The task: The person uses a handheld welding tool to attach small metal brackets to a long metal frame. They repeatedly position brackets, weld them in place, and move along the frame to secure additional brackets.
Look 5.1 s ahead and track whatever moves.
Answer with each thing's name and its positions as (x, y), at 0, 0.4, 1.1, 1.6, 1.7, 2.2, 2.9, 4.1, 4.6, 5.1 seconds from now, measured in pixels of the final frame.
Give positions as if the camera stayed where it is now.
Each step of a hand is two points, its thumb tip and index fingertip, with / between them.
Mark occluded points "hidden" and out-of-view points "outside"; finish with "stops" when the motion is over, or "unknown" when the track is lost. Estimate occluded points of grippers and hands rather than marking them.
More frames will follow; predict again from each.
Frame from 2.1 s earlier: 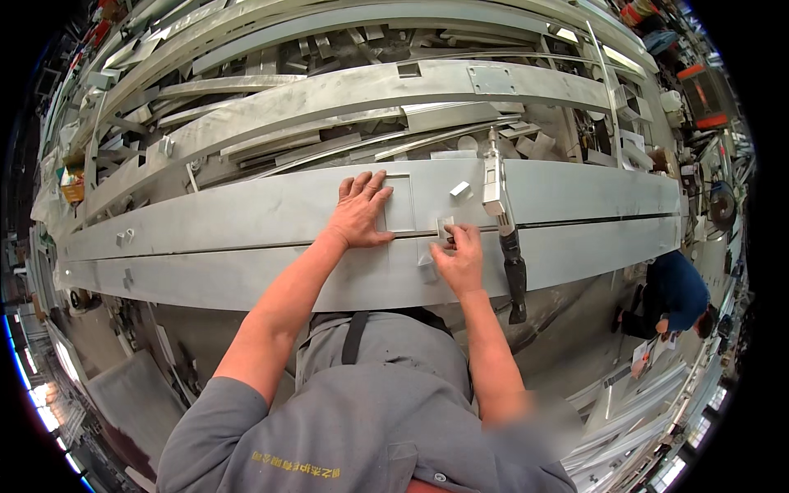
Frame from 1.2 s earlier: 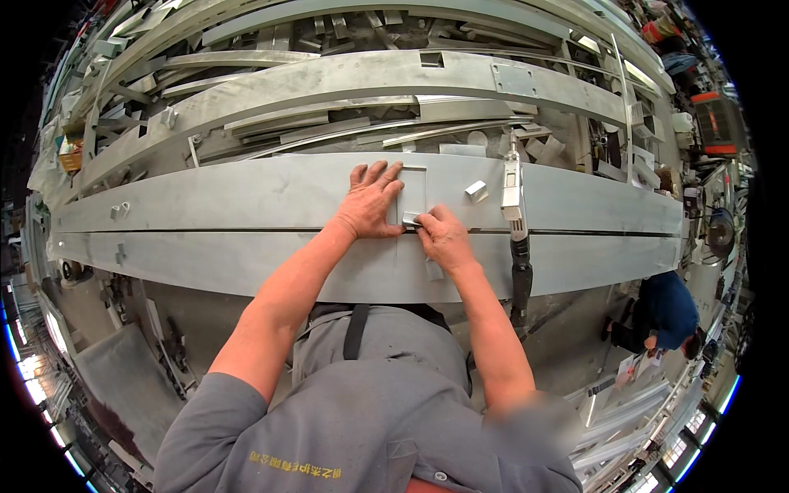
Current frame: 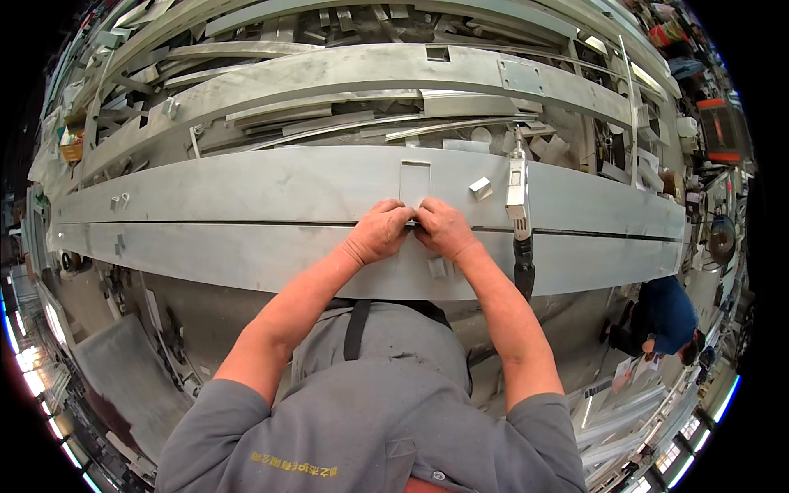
handheld laser welding gun: (518, 195) (518, 195) (510, 190) (527, 212) (526, 205) (524, 205) (524, 205) (524, 205) (517, 234) (483, 292)
right hand: (421, 230)/(420, 220) (423, 228)/(424, 217) (500, 212)/(522, 199) (504, 220)/(525, 219) (503, 210)/(525, 213) (425, 229)/(428, 219) (423, 229)/(422, 218) (517, 248)/(532, 248) (491, 249)/(499, 244) (465, 309)/(463, 300)

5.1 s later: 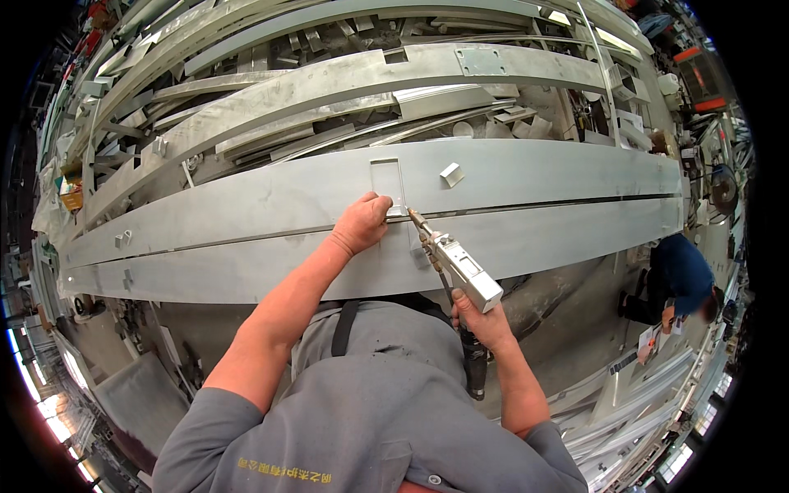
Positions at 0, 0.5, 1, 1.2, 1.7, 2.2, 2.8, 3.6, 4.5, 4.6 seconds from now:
handheld laser welding gun: (464, 271) (454, 269) (455, 267) (454, 266) (465, 276) (471, 305) (330, 297) (324, 265) stops
left hand: (380, 219)/(388, 206) (381, 221)/(387, 206) (381, 223)/(386, 208) (393, 222)/(390, 210) (379, 220)/(388, 205) (393, 289)/(397, 264) (381, 394)/(393, 381) (344, 374)/(357, 372) unknown
right hand: (452, 292)/(451, 286) (442, 287)/(444, 288) (443, 287)/(445, 287) (443, 286)/(444, 284) (450, 296)/(456, 289) (447, 324)/(466, 301) (340, 337)/(359, 294) (327, 292)/(356, 290) stops

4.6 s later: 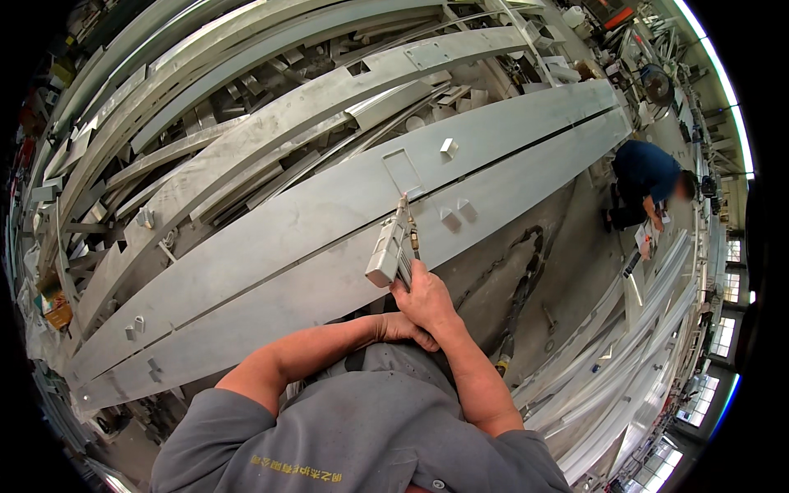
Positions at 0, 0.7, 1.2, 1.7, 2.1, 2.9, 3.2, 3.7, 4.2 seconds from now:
handheld laser welding gun: (388, 250) (388, 250) (389, 251) (408, 272) (477, 252) (510, 218) (520, 219) (493, 210) (506, 203)
small metal bracket: (449, 148) (449, 148) (449, 148) (449, 148) (449, 148) (433, 131) (333, 197) (360, 181) (396, 157)
left hand: (434, 349)/(443, 343) (435, 350)/(446, 341) (435, 350)/(446, 341) (440, 368)/(449, 355) (438, 301)/(434, 286) (418, 143)/(423, 124) (322, 207)/(320, 193) (350, 191)/(348, 184) (386, 173)/(386, 165)
right hand: (392, 280)/(413, 272) (394, 282)/(413, 270) (394, 281)/(416, 272) (417, 307)/(428, 275) (469, 283)/(485, 255) (509, 240)/(517, 219) (513, 241)/(523, 220) (491, 237)/(496, 215) (493, 225)/(501, 221)

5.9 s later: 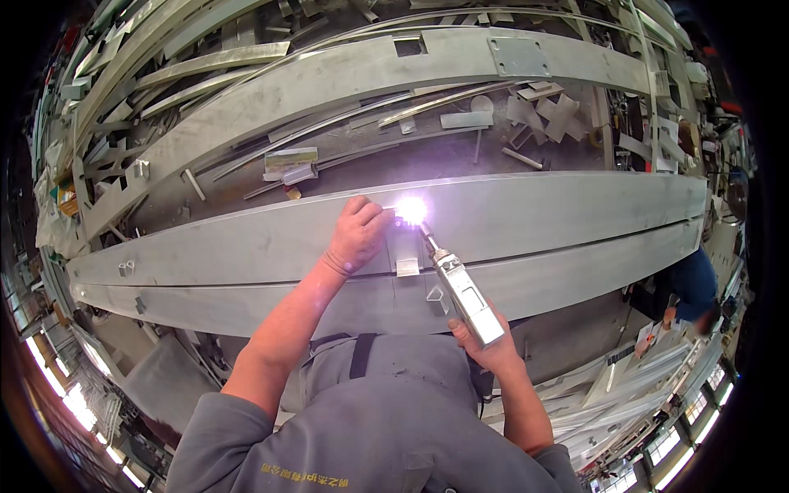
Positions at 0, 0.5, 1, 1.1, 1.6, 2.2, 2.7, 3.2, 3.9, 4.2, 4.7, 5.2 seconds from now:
handheld laser welding gun: (469, 299) (475, 319) (464, 356) (461, 367) (451, 372) (340, 291) (338, 269) (342, 270) (341, 272) (342, 274) (350, 309) (352, 312)
rectangular metal spacer jig: (404, 244) (404, 244) (403, 233) (406, 234) (335, 243) (306, 259) stops
left hand: (387, 227)/(393, 216) (387, 221)/(390, 211) (392, 235)/(378, 239) (395, 233)/(384, 236) (327, 242)/(319, 247) (389, 381)/(401, 373) (368, 372)/(386, 367) (368, 374)/(385, 371) (366, 372)/(383, 370) (365, 374)/(383, 373) (364, 404)/(371, 399) (364, 405)/(369, 402)
right hand: (447, 326)/(462, 308) (450, 343)/(469, 322) (433, 372)/(462, 353) (429, 382)/(458, 363) (421, 389)/(448, 369) (328, 336)/(356, 310) (329, 304)/(359, 289) (333, 303)/(362, 300) (333, 302)/(361, 300) (334, 306)/(362, 304) (339, 344)/(364, 335) (341, 344)/(366, 340)

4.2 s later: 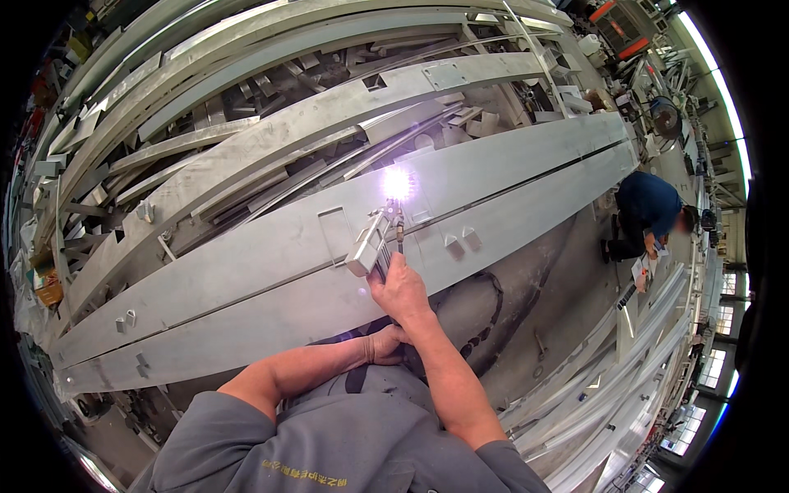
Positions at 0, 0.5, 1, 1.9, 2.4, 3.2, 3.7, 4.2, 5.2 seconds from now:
handheld laser welding gun: (371, 243) (385, 278) (389, 280) (388, 278) (388, 283) (490, 237) (483, 198) (483, 193) (491, 204)
left hand: (419, 341)/(433, 336) (428, 380)/(431, 377) (428, 381)/(431, 379) (430, 380)/(435, 380) (427, 384)/(431, 382) (495, 348)/(485, 348) (510, 301)/(500, 305) (516, 294)/(509, 298) (526, 303)/(517, 308)
right hand: (371, 272)/(394, 265) (385, 310)/(405, 295) (388, 311)/(409, 300) (386, 310)/(408, 302) (387, 312)/(410, 304) (484, 257)/(476, 263) (484, 210)/(472, 227) (484, 205)/(473, 222) (489, 219)/(479, 233)

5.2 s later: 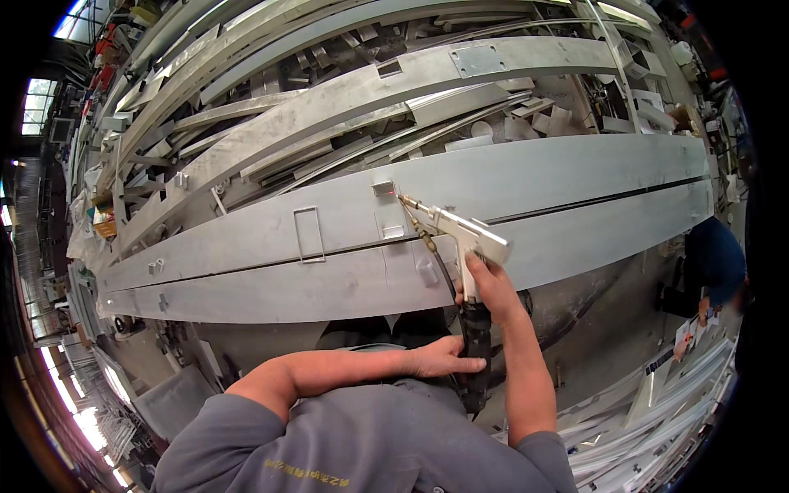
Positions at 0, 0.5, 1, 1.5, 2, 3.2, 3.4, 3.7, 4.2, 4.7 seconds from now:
handheld laser welding gun: (471, 237) (477, 273) (479, 272) (479, 272) (498, 277) (552, 169) stops
rectangular metal spacer jig: (308, 234) (308, 234) (308, 234) (308, 234) (308, 234) (320, 255) (362, 281) (401, 276) stops
small metal bracket: (425, 270) (425, 270) (425, 270) (425, 270) (425, 270) (425, 270) (431, 273) (440, 284) (431, 269) (413, 258)
left hand: (484, 363)/(482, 361) (488, 378)/(474, 396) (485, 376)/(475, 392) (486, 376)/(480, 390) (497, 381)/(485, 392) (332, 280)/(326, 233) (374, 309)/(374, 261) (409, 305)/(410, 256) (402, 301)/(398, 250) (399, 298)/(391, 256)
right hand: (468, 253)/(459, 265) (471, 292)/(463, 300) (474, 290)/(465, 300) (476, 289)/(465, 300) (493, 296)/(483, 302) (437, 286)/(438, 262) (439, 277)/(440, 264) (437, 284)/(443, 279) (432, 279)/(433, 270) (418, 270)/(425, 265)

